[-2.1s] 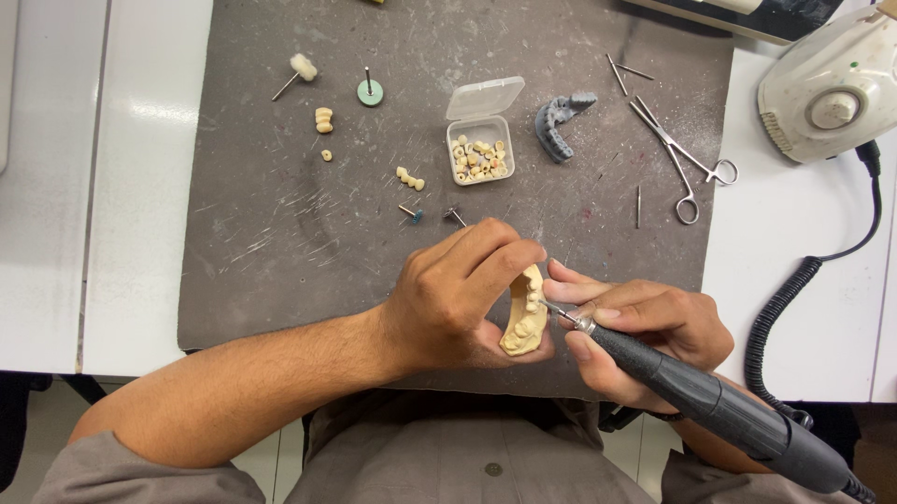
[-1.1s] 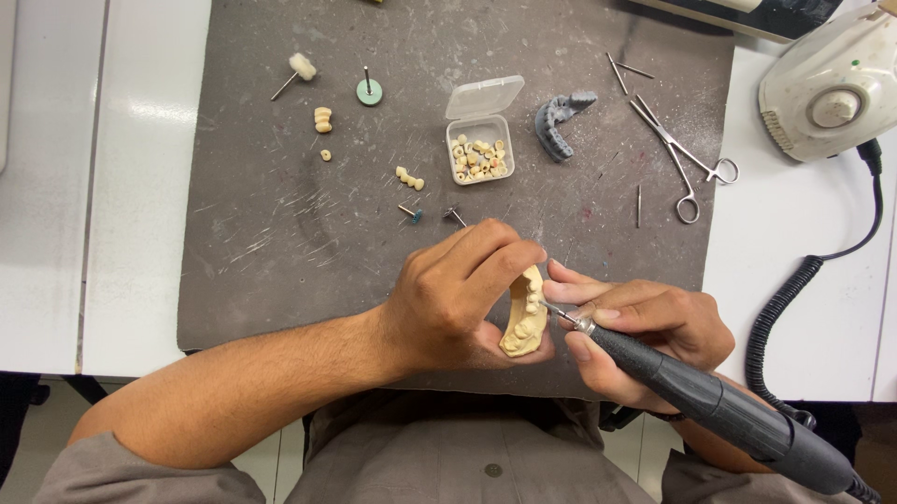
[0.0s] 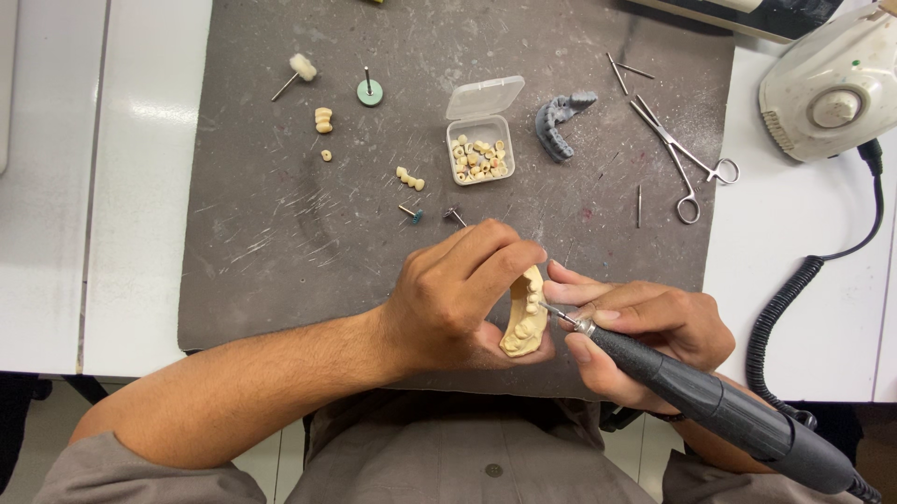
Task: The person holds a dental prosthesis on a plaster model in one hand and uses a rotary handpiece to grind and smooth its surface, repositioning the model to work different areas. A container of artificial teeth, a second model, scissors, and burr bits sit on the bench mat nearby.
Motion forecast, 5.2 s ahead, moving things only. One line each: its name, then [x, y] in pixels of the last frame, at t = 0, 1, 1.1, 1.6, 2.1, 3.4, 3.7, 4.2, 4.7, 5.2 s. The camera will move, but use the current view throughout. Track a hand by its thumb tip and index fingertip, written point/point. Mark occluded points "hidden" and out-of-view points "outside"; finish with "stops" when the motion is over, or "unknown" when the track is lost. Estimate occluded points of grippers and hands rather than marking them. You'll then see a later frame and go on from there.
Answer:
yellow plaster dental model: [527, 314] [530, 334] [529, 334] [528, 336] [527, 336] [528, 329] stops
left hand: [544, 320]/[535, 256] [550, 335]/[538, 276] [547, 337]/[539, 276] [556, 345]/[539, 278] [551, 340]/[537, 279] [555, 338]/[535, 273] stops
right hand: [575, 337]/[607, 310] [582, 357]/[617, 323] [580, 356]/[615, 323] stops

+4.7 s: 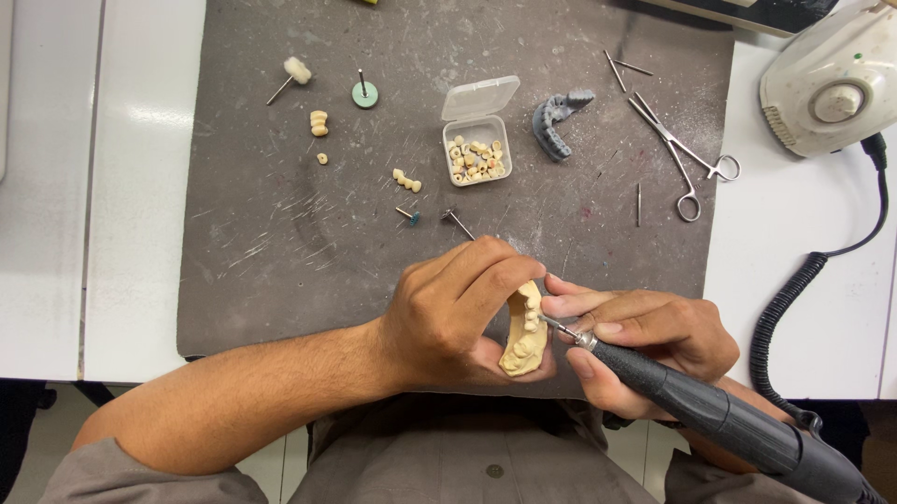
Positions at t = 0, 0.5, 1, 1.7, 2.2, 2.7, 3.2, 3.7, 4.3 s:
yellow plaster dental model: [527, 330] [527, 331] [527, 332] [525, 331] [536, 335] [542, 361] [538, 340] stops
black rotary handpiece: [708, 406] [707, 409] [706, 408] [706, 409] [713, 413] [726, 418] [717, 411] stops
left hand: [557, 342]/[533, 274] [557, 340]/[532, 273] [559, 342]/[535, 277] [555, 339]/[533, 274] [560, 363]/[544, 272] [565, 385]/[545, 296] [556, 358]/[542, 281] stops
right hand: [577, 351]/[610, 321] [575, 355]/[608, 325] [578, 355]/[608, 324] [576, 353]/[607, 325] [591, 360]/[624, 329] [603, 384]/[633, 351] [590, 363]/[624, 330] stops

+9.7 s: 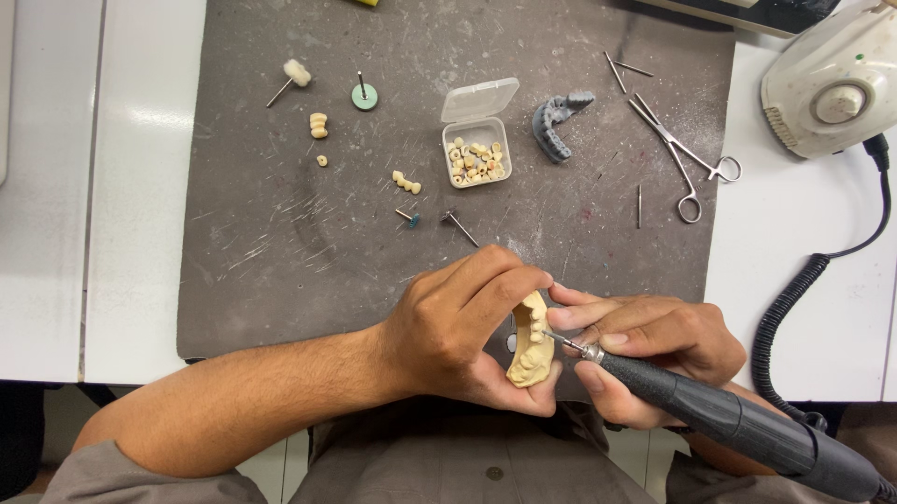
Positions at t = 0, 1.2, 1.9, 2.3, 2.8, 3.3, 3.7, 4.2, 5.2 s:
yellow plaster dental model: [533, 340] [532, 341] [531, 342] [533, 342] [533, 342] [532, 342] [531, 342] [532, 342] [528, 389]
left hand: [550, 357]/[540, 281] [550, 357]/[539, 283] [549, 357]/[537, 283] [550, 358]/[539, 285] [549, 357]/[538, 283] [549, 358]/[538, 284] [549, 357]/[538, 283] [548, 360]/[538, 284] [550, 415]/[542, 317]

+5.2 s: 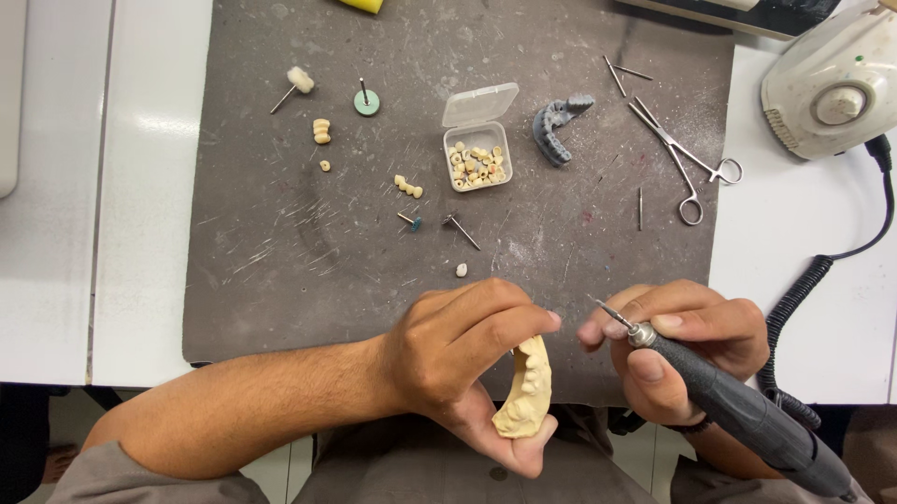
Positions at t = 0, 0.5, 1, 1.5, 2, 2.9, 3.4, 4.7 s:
yellow plaster dental model: [530, 391] [534, 345] [520, 379] [506, 377] stops
black rotary handpiece: [737, 409] [726, 413] [726, 448] [695, 456] [692, 453] stops
left hand: [552, 417]/[543, 319] [548, 369]/[542, 281] [504, 417]/[585, 299] [502, 409]/[533, 329] [503, 398]/[537, 323] [503, 407]/[521, 342] [502, 408]/[523, 343] [502, 409]/[514, 347]
right hand: [643, 352]/[678, 317] [603, 372]/[632, 335] [616, 406]/[655, 374] [586, 427]/[618, 393] [576, 406]/[611, 379] [581, 417]/[612, 385] stops

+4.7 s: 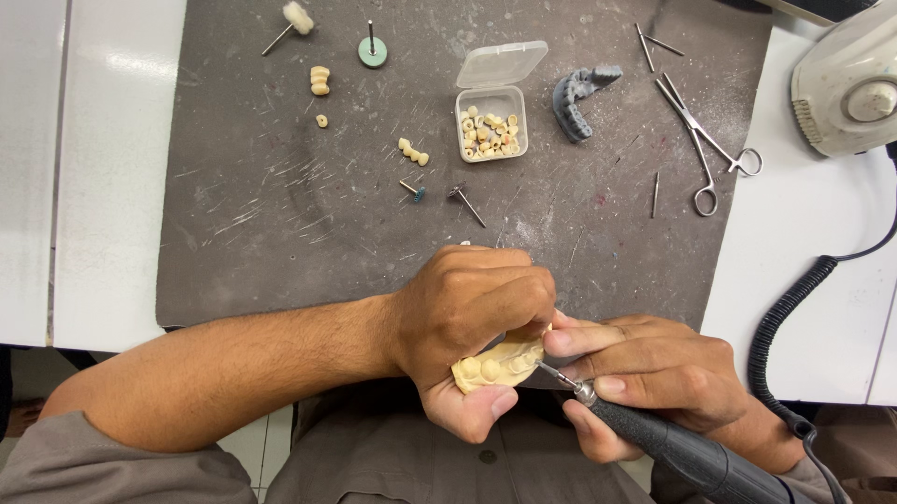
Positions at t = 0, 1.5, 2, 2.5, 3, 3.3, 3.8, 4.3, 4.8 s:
yellow plaster dental model: [505, 363] [502, 363] [501, 362] [500, 362] [510, 372] [530, 341] [525, 341] [524, 343] [532, 335]
black rotary handpiece: [685, 449] [686, 451] [685, 450] [683, 450] [726, 429] [723, 421] [713, 428] [711, 429] [726, 424]
left hand: [497, 395]/[514, 332] [497, 391]/[515, 330] [496, 391]/[515, 329] [497, 392]/[511, 330] [507, 399]/[515, 333] [547, 371]/[542, 286] [537, 361]/[544, 281] [536, 362]/[543, 284] [555, 374]/[551, 276]
right hand: [569, 403]/[609, 377] [568, 401]/[604, 378] [568, 400]/[602, 374] [568, 404]/[602, 379] [620, 392]/[662, 358] [600, 374]/[640, 341] [586, 365]/[626, 338] [586, 365]/[621, 339] [602, 369]/[637, 339]

